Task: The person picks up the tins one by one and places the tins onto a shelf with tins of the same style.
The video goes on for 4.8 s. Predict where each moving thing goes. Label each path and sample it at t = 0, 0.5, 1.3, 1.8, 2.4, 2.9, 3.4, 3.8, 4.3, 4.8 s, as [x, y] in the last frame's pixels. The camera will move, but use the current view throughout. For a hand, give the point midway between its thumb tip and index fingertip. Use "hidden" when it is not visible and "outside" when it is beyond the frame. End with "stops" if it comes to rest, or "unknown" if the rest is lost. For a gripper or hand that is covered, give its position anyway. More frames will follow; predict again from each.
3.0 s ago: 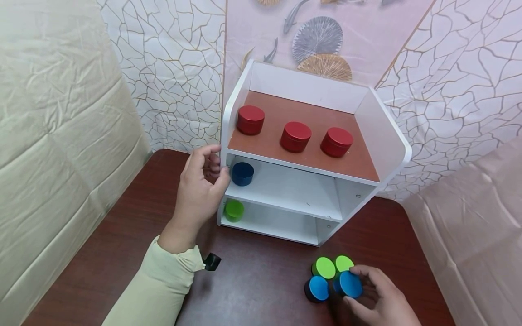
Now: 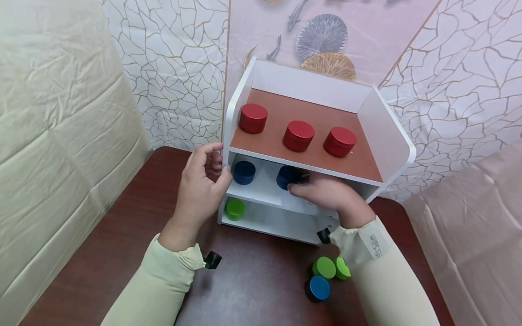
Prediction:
right hand: [295, 174] [289, 174] [286, 178] [286, 175] [290, 175] [300, 183] [305, 208] [305, 228] [315, 253] [323, 270]

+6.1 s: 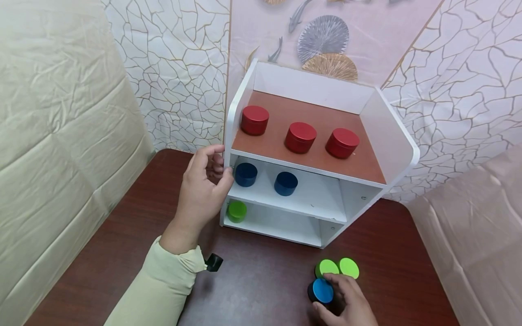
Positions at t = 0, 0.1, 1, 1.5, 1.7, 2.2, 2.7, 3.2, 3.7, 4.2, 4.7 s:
round blue tin: [321, 292] [321, 292] [321, 291] [321, 291] [321, 291] [318, 292] [315, 291] [312, 283] [309, 277] [319, 251] [326, 228]
right hand: [322, 288] [322, 288] [320, 288] [321, 287] [321, 287] [318, 289] [315, 287] [310, 279] [308, 274] [317, 248] [325, 225]

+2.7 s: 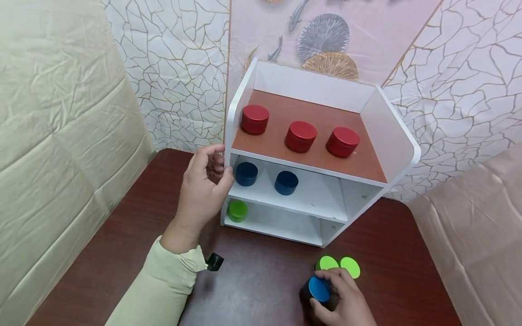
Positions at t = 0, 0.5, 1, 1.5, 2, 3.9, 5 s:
round blue tin: [316, 291] [312, 283] [310, 277] [319, 250] [326, 227] [318, 193] [319, 193]
right hand: [316, 286] [311, 279] [309, 273] [318, 248] [326, 224] [318, 187] [320, 190]

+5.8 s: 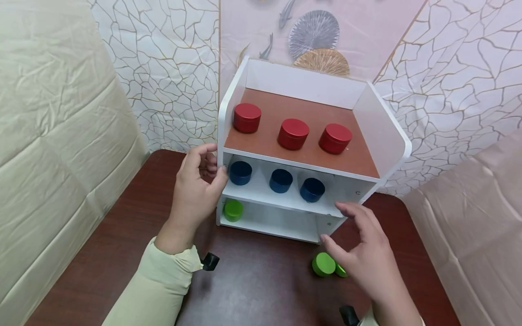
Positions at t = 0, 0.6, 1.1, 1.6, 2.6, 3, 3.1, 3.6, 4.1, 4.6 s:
round lime green tin: [341, 270] [341, 270] [341, 270] [341, 270] [346, 264] [346, 265] [346, 265] [346, 265] [348, 262] [348, 259]
right hand: [332, 220] [349, 235] [352, 251] [347, 258] [344, 261] [345, 260] [345, 260] [346, 258] [348, 255] [348, 254]

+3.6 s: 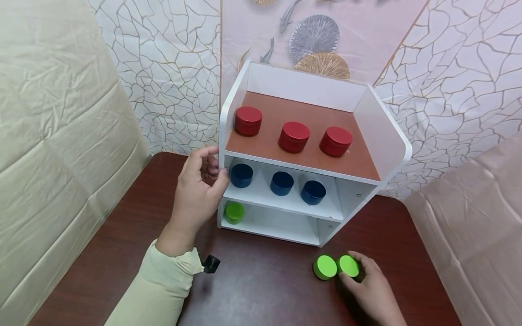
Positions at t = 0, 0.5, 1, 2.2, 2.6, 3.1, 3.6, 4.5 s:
round lime green tin: [347, 267] [349, 264] [349, 262] [335, 250] [327, 246] [313, 242] [300, 240] [281, 232]
right hand: [347, 261] [350, 258] [349, 256] [336, 247] [326, 243] [315, 240] [303, 237] [283, 230]

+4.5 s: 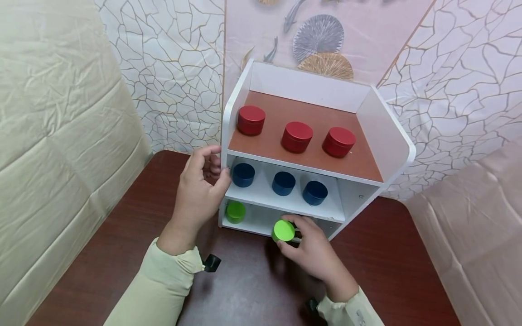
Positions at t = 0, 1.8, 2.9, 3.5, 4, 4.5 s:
round lime green tin: [283, 232] [271, 224] stops
right hand: [285, 230] [273, 222] [273, 221] [272, 221] [272, 220] [276, 218]

